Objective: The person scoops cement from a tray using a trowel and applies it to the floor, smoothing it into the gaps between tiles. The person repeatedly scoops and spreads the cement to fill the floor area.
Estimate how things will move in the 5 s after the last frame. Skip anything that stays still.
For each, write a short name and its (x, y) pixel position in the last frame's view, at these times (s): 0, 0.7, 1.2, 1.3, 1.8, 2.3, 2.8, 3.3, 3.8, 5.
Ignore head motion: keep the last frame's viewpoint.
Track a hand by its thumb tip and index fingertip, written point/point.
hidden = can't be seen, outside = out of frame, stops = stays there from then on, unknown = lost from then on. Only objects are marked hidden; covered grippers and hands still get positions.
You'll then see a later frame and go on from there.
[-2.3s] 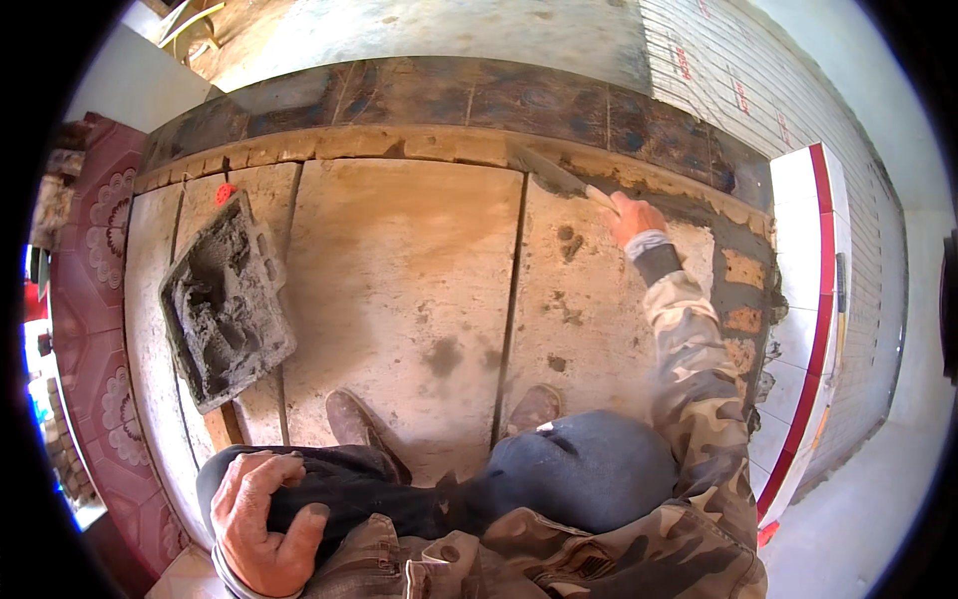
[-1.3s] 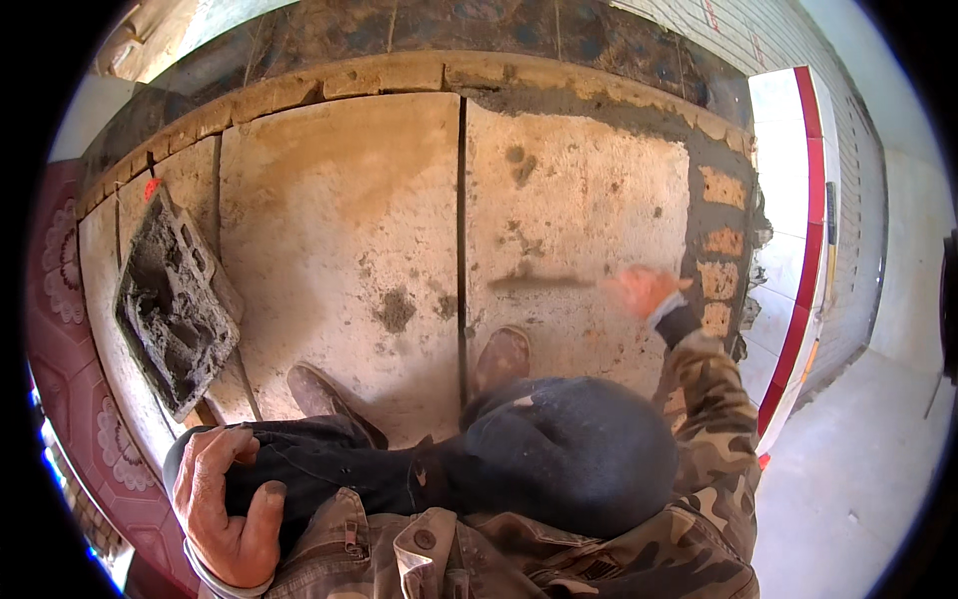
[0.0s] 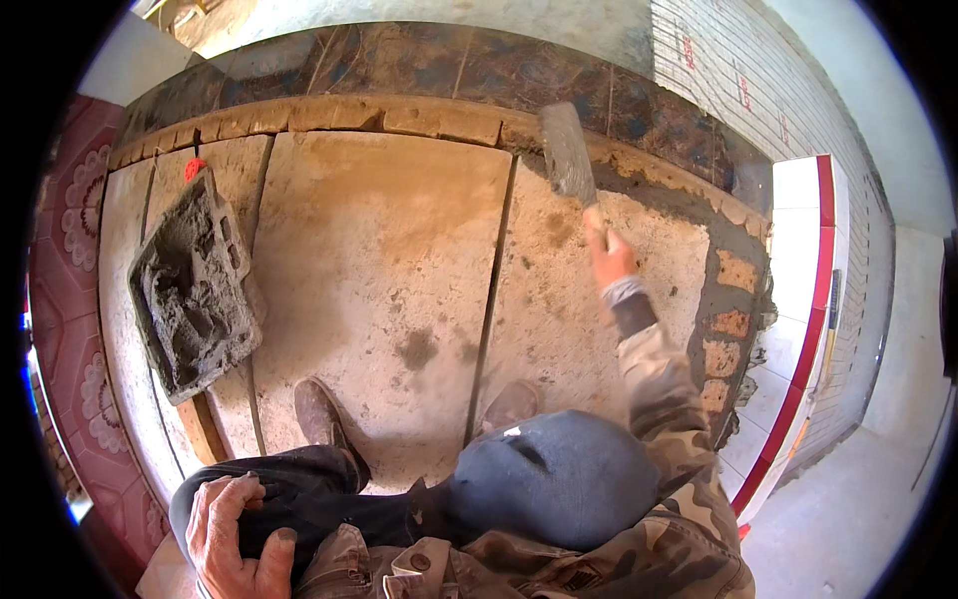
wooden-handled trowel: (570, 168) (546, 217) (234, 280) (232, 285) (239, 331) (199, 336) (428, 80) (568, 140) (583, 201) (586, 136)
left hand: (295, 540)/(245, 486) (296, 537)/(273, 504) (231, 587)/(214, 559) (216, 592)/(204, 564) (154, 573)/(160, 549) (171, 559)/(163, 529) (220, 510)/(208, 494) (248, 423)/(247, 407) (243, 453)/(245, 434) (239, 461)/(238, 441)
right hand: (592, 226)/(594, 242) (561, 273)/(565, 301) (262, 264)/(280, 243) (259, 275)/(273, 257) (258, 326)/(269, 305) (213, 316)/(246, 302) (522, 100)/(534, 77) (606, 201)/(621, 198) (574, 249)/(569, 264) (609, 204)/(627, 205)

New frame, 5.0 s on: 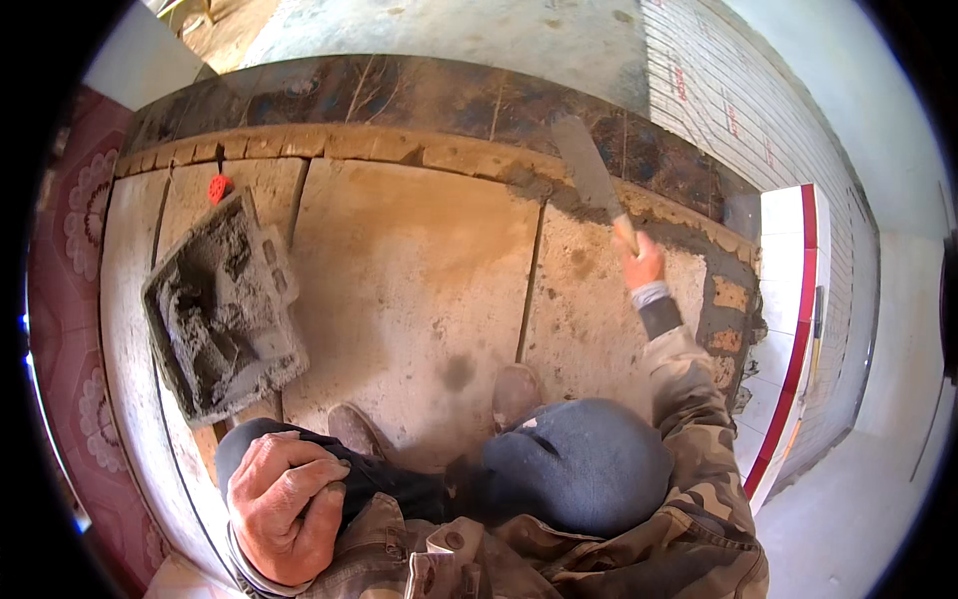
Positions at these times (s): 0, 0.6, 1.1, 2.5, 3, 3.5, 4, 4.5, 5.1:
wooden-handled trowel: (593, 177) (544, 221) (524, 209) (339, 236) (271, 334) (292, 334) (262, 348) (247, 237) (510, 173)
left hand: (336, 493)/(335, 473) (335, 541)/(330, 517) (337, 548)/(332, 526) (362, 557)/(345, 535) outside/(251, 592) outside/(204, 591) outside (234, 568)/(212, 544) (216, 490)/(211, 478)
right hand: (614, 238)/(628, 238) (538, 265)/(530, 283) (526, 260)/(525, 275) (418, 246)/(433, 231) (298, 325)/(317, 303) (323, 335)/(326, 319) (273, 330)/(295, 312) (310, 217)/(319, 196) (564, 202)/(572, 186)

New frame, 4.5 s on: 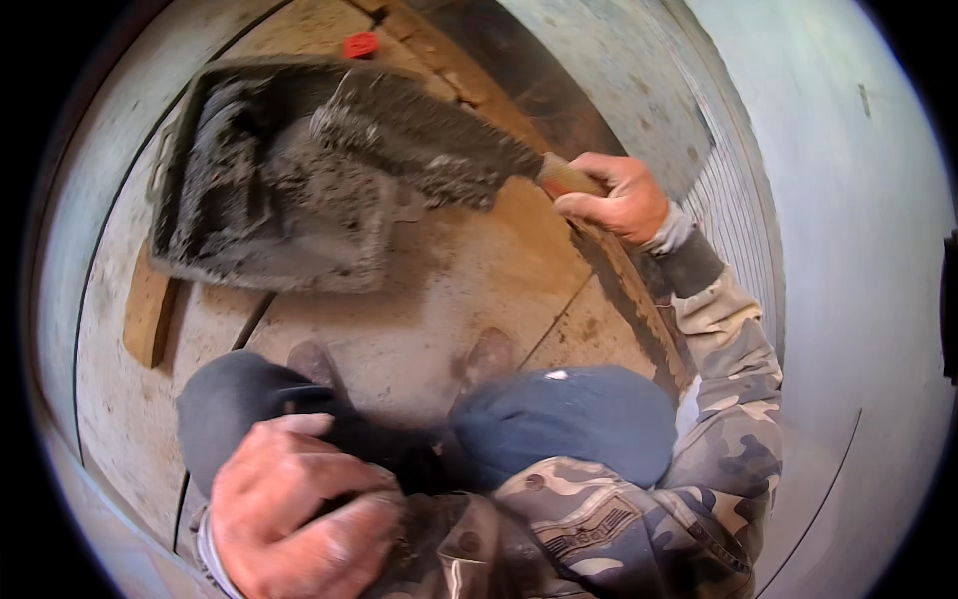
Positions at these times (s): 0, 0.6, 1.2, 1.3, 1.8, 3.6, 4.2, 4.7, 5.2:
wooden-handled trowel: (457, 150) (592, 237) (585, 288) (551, 260) (554, 162) (602, 184) (577, 235) (548, 229) (541, 188)
left hand: (374, 533)/(385, 503) (348, 415)/(349, 396) (363, 403)/(369, 383) (359, 417)/(367, 397) (362, 424)/(373, 404) (379, 445)/(394, 423) (382, 442)/(396, 417) (390, 452)/(412, 424) (404, 469)/(415, 450)
right hand: (558, 204)/(559, 188) (615, 280)/(623, 272) (563, 320)/(544, 330) (537, 296)/(522, 310) (571, 236)/(558, 247) (618, 236)/(627, 228) (582, 277)/(590, 278) (556, 280)/(566, 266) (559, 258)/(561, 256)

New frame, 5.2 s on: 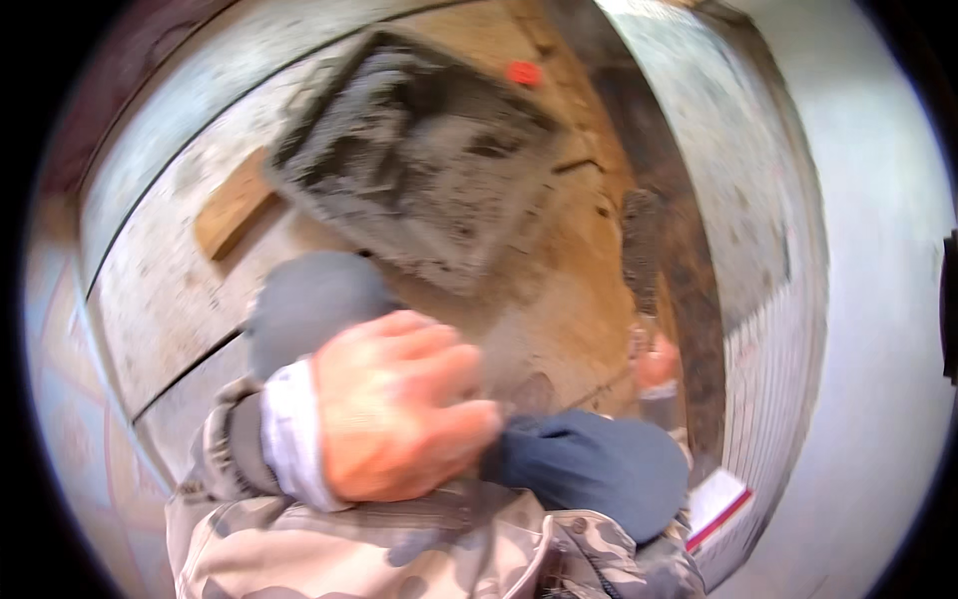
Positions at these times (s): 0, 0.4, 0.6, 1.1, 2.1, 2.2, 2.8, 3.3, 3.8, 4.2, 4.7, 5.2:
wooden-handled trowel: (642, 262) (480, 174) (460, 237) (409, 210) (663, 257) (659, 271) (628, 317) (605, 227) (643, 291) (589, 207) (615, 238) (630, 298)
left hand: (456, 436)/(481, 421) (426, 509)/(442, 470) (383, 520)/(400, 487) (354, 526)/(374, 498) (405, 464)/(446, 445) (411, 456)/(449, 437) (422, 449)/(453, 426) (413, 448)/(443, 428) (429, 435)/(459, 418) (424, 433)/(458, 416) (420, 424)/(447, 409) (436, 428)/(458, 408)
right hand: (635, 331)/(637, 331) (532, 208)/(549, 205) (518, 268)/(535, 264) (454, 244)/(483, 249) (677, 304)/(689, 301) (667, 313)/(680, 315) (608, 343)/(594, 345) (595, 277)/(584, 291) (640, 338)/(649, 345) (579, 250)/(572, 260) (595, 271)/(587, 287) (603, 325)/(597, 339)

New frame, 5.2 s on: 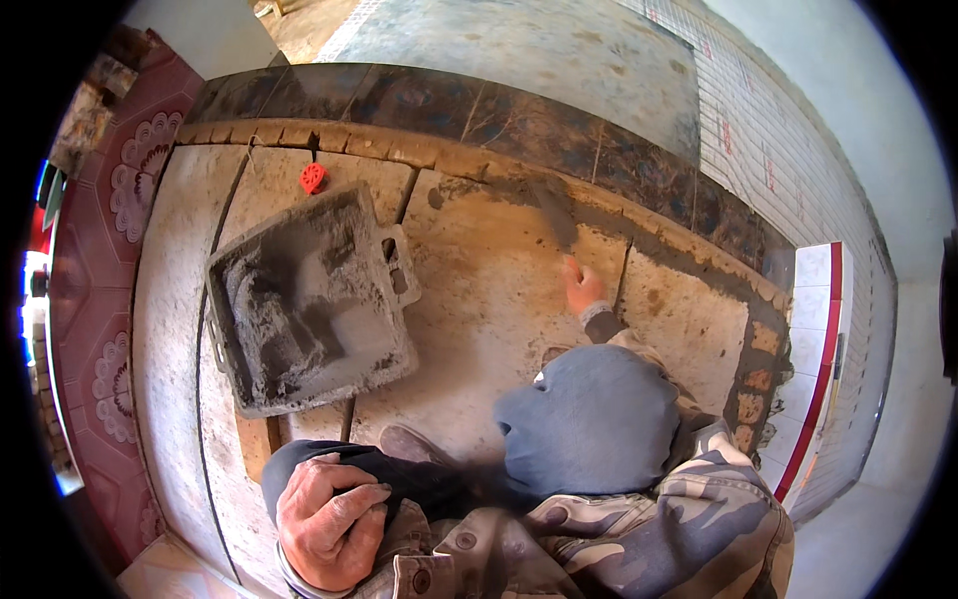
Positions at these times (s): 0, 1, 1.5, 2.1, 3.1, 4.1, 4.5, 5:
wooden-handled trowel: (560, 225) (662, 284) (647, 290) (615, 274) (613, 309) (469, 263) (370, 342) (335, 360)
left hand: (381, 514)/(380, 494) (386, 577)/(397, 559) (384, 590)/(393, 581) (410, 560)/(405, 541) (409, 521)/(403, 511) (439, 554)/(430, 544) outside/(394, 598) outside
right hand: (561, 268)/(573, 280) (639, 326)/(636, 340) (653, 340)/(644, 358) (603, 313)/(600, 317) (600, 362)/(588, 370) (529, 333)/(534, 338) (419, 333)/(438, 317) (372, 352)/(392, 334)

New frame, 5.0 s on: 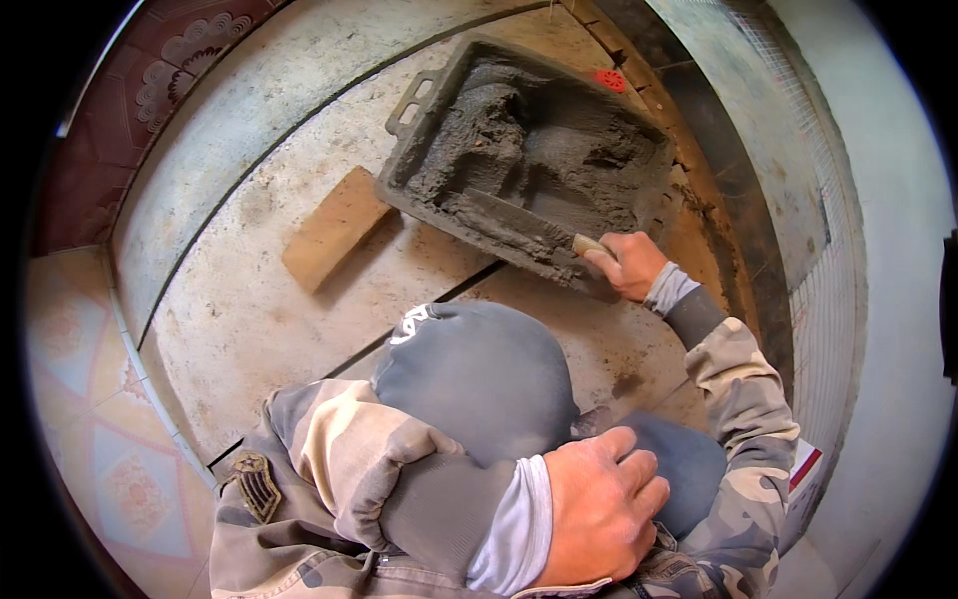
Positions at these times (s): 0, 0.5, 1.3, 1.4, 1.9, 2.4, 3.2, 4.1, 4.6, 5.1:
wooden-handled trowel: (531, 228) (619, 279) (680, 371) (681, 372) (677, 373) (683, 373) (677, 367) (725, 366) (729, 348) (730, 367)
left hand: (618, 543)/(617, 523) (582, 529)/(628, 501) (627, 440)/(650, 434) (626, 438)/(649, 432) (630, 445)/(656, 438) (627, 434)/(651, 427) (637, 436)/(657, 426) (637, 438)/(661, 428) (631, 439)/(656, 423) (635, 449)/(663, 436)
right hand: (590, 255)/(605, 255) (652, 334)/(649, 340) (651, 399)/(649, 403) (648, 397)/(650, 399) (645, 397)/(650, 395) (645, 397)/(651, 397) (662, 415)/(675, 405) (707, 381)/(694, 379) (703, 373)/(704, 372) (704, 371)/(698, 375)

